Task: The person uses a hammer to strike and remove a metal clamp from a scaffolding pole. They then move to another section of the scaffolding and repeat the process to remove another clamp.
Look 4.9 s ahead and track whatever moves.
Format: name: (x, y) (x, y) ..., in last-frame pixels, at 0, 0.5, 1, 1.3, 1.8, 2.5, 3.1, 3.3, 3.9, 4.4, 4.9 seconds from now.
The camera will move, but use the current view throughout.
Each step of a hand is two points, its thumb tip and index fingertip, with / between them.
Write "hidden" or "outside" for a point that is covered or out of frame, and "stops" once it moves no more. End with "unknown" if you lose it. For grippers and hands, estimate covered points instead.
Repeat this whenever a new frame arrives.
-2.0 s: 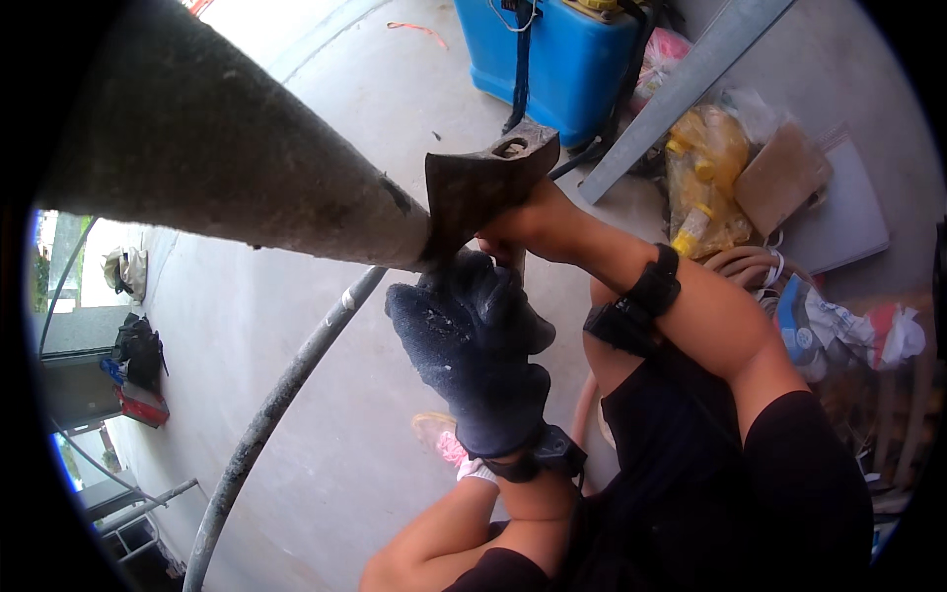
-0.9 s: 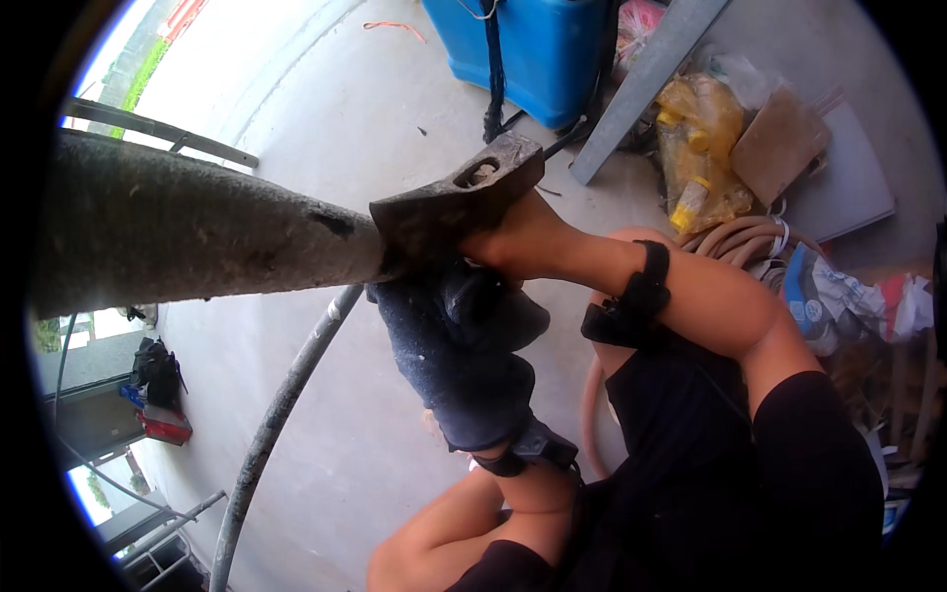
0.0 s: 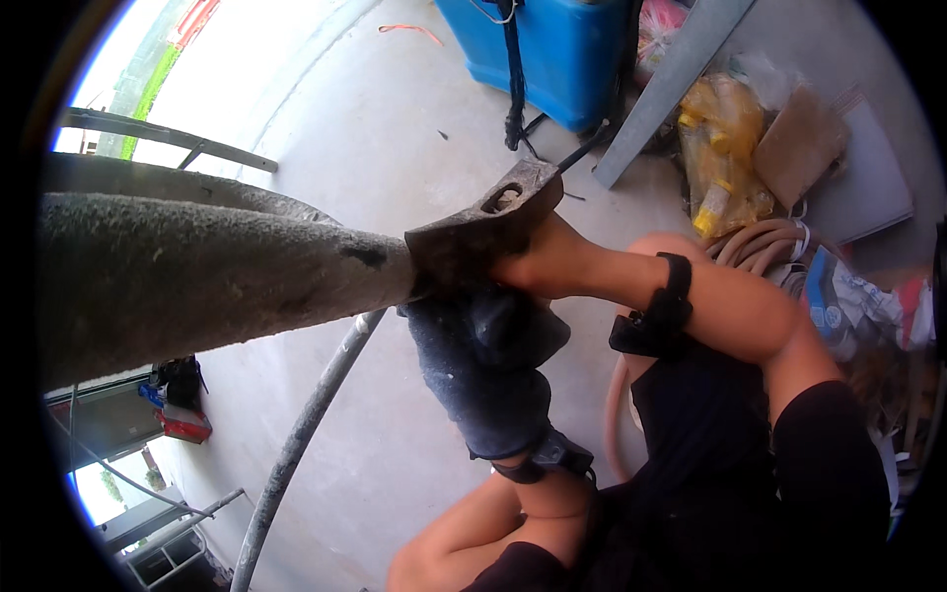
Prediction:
hatchet with wooden handle: (488, 234) (477, 214) (498, 205) (489, 201) (580, 253) (627, 480) (585, 468) (556, 460) (454, 422) (415, 484) (434, 472)
dark blue cloth rag: (485, 363) (482, 356) (485, 354) (502, 356) (482, 351) (475, 351) (484, 418) (488, 421) (471, 338) (465, 348) (451, 354)
left hand: (514, 300)/(464, 269) (524, 305)/(474, 271) (517, 292)/(459, 259) (524, 276)/(470, 249) (524, 277)/(482, 251) (440, 263)/(515, 275) (549, 400)/(565, 351) (521, 371)/(553, 339) (494, 255)/(531, 258) (484, 270)/(502, 268) (474, 290)/(486, 259)
right hand: (471, 259)/(450, 224) (462, 263)/(440, 221) (483, 257)/(454, 217) (480, 249)/(448, 217) (555, 282)/(549, 261) (605, 509)/(617, 438) (551, 490)/(567, 448) (529, 481)/(543, 459) (471, 531)/(476, 519) (449, 564)/(443, 535) (463, 554)/(461, 532)

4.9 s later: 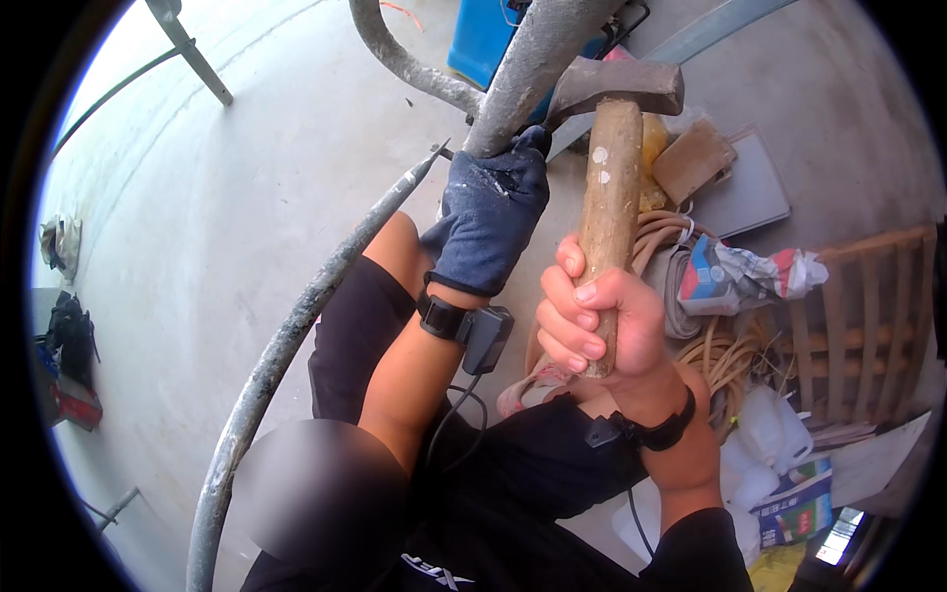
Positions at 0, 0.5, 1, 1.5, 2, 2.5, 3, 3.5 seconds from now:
hatchet with wooden handle: (614, 166) (597, 174) (573, 195) (558, 214) (564, 212) (545, 208) (571, 167) (578, 164)
dark blue cloth rag: (491, 210) (491, 214) (486, 220) (477, 225) (471, 225) (466, 220) stops
left hand: (538, 152)/(538, 143) (533, 152)/(538, 149) (534, 161)/(531, 149) (529, 173)/(520, 162) (518, 176)/(508, 159) (516, 180)/(508, 161) (520, 179)/(513, 157) (513, 191)/(505, 166)
right hand: (591, 289)/(587, 267) (573, 301)/(568, 282) (538, 328)/(541, 311) (516, 347)/(530, 340) (516, 345)/(522, 331) (496, 343)/(504, 328) (543, 294)/(543, 278) (536, 303)/(544, 293)

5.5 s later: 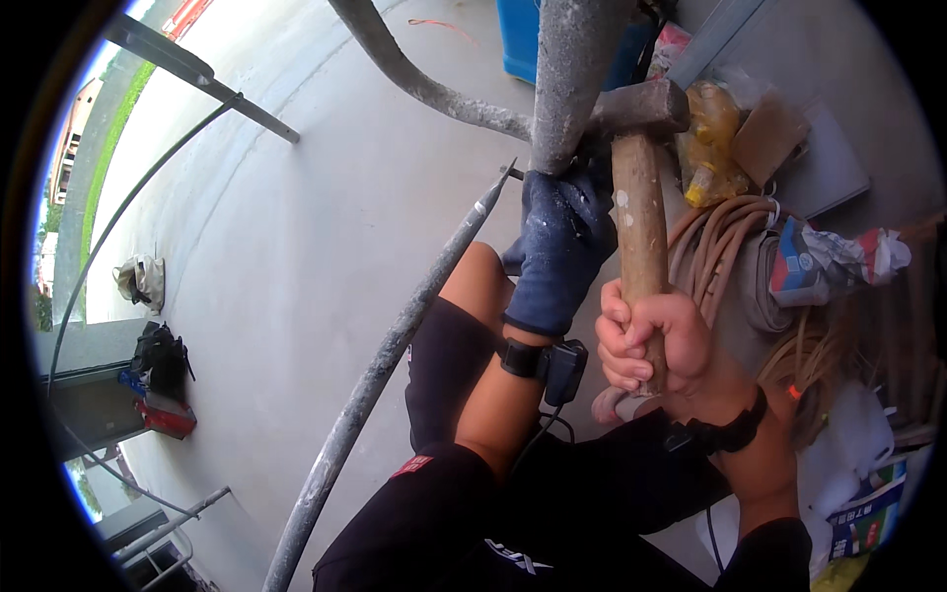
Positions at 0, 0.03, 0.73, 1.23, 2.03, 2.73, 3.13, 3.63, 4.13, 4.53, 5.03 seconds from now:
hatchet with wooden handle: (638, 185) (640, 190) (638, 198) (657, 182) (698, 193) (707, 153) (706, 141) (692, 133) (674, 155) (692, 263) (697, 414)
dark blue cloth rag: (562, 240) (564, 241) (559, 245) (554, 243) (606, 228) (613, 217) (620, 199) (622, 237) (628, 215) (659, 240) (617, 298)
left hand: (593, 216)/(576, 196) (595, 217)/(577, 198) (599, 210)/(584, 181) (593, 215)/(581, 188) (591, 158)/(608, 164) (615, 169)/(608, 165) (636, 159)/(629, 154) (638, 209)/(630, 208) (657, 195)/(658, 174) (689, 227)/(679, 192) (643, 194)/(619, 180)
right hand: (632, 343)/(641, 330) (631, 338)/(640, 325) (627, 326)/(633, 329) (673, 320)/(671, 314) (715, 336)/(709, 329) (728, 238)/(719, 235) (729, 218)/(721, 217) (713, 209)/(715, 209) (685, 225)/(689, 230) (694, 331)/(705, 339) (687, 478)/(693, 486)

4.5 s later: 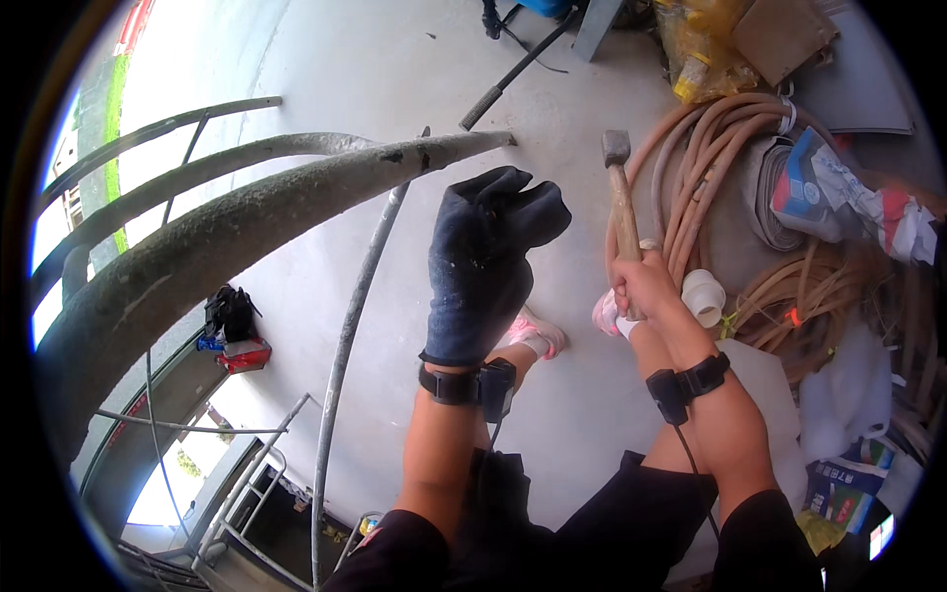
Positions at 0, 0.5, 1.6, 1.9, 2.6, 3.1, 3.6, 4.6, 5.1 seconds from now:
hatchet with wooden handle: (621, 200) (628, 342) (606, 428) (622, 428) (620, 434) (624, 431) (649, 413) hidden hidden
dark blue cloth rag: (485, 252) (370, 363) (309, 441) (298, 458) (252, 316) (352, 321) (418, 128) (425, 175) (425, 175)
left hand: (531, 225)/(525, 185) (372, 306)/(397, 254) (330, 431)/(340, 418) (341, 452)/(336, 441) (299, 307)/(294, 277) (368, 331)/(360, 307) (387, 223)/(382, 207) (341, 462)/(334, 436) unknown
right hand: (616, 272)/(624, 282) (609, 399)/(612, 407) (589, 490)/(593, 499) (602, 490)/(607, 498) (606, 498)/(611, 507) (607, 492)/(611, 501) (618, 484)/(619, 495) unknown

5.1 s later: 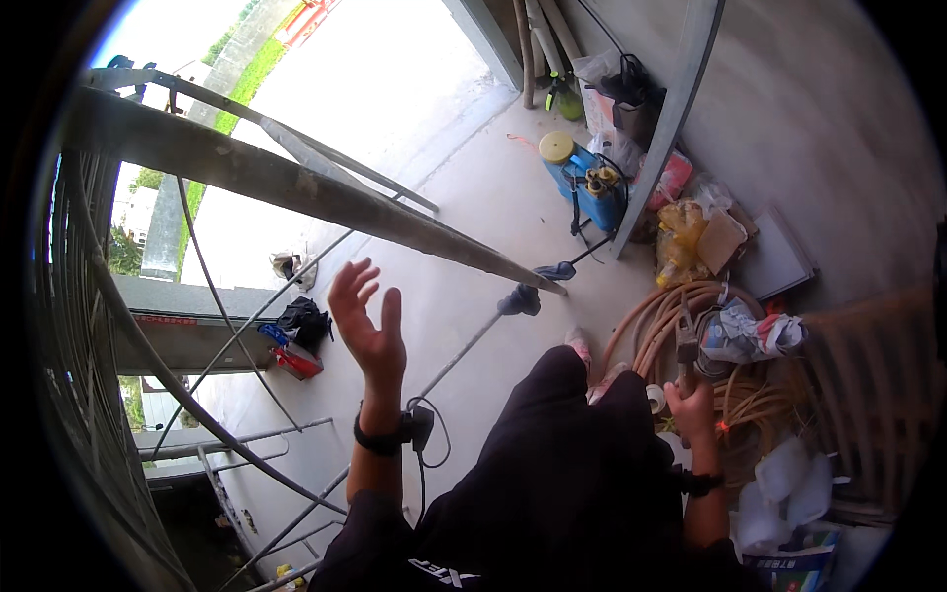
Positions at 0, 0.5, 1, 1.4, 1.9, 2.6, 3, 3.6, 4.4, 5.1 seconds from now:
hatchet with wooden handle: (688, 370) (633, 265) (552, 141) (405, 159) (450, 114) (441, 61) (378, 57) (309, 67) (284, 106) (282, 108)
left hand: (393, 290)/(353, 264) (328, 246)/(287, 232) (328, 274)/(310, 260) (336, 292)/(328, 272) (453, 224)/(456, 231) (483, 240)/(491, 243) (417, 176)/(431, 192) (356, 132)/(354, 141) (291, 90)/(283, 108) (269, 113)/(266, 125)
right hand: (671, 384)/(678, 385) (643, 288)/(649, 274) (551, 170)/(559, 174) (410, 180)/(418, 182) (458, 119)/(461, 118) (446, 64)/(450, 63) (385, 57)/(388, 56) (318, 63)/(319, 63) (293, 91)/(292, 93) (280, 114)/(276, 119)

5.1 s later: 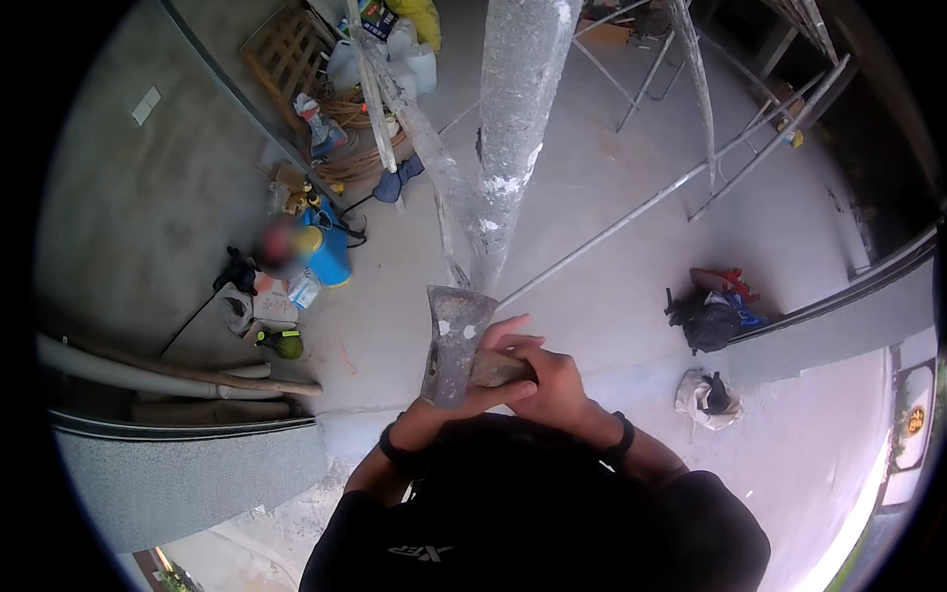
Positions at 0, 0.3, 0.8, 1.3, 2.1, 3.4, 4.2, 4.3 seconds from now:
hatchet with wooden handle: (476, 363) (474, 391) (475, 379) (481, 408) (472, 397) (505, 357) stops
left hand: (530, 392)/(529, 324) (523, 401)/(520, 374) (504, 383)/(503, 380) (490, 411)/(491, 411) (475, 403)/(469, 395) (499, 377)/(495, 362) stops
right hand: (504, 381)/(513, 358) (519, 412)/(524, 389) (524, 413)/(536, 404) (498, 435)/(509, 434) (476, 420)/(476, 417) (502, 384)/(506, 376) stops

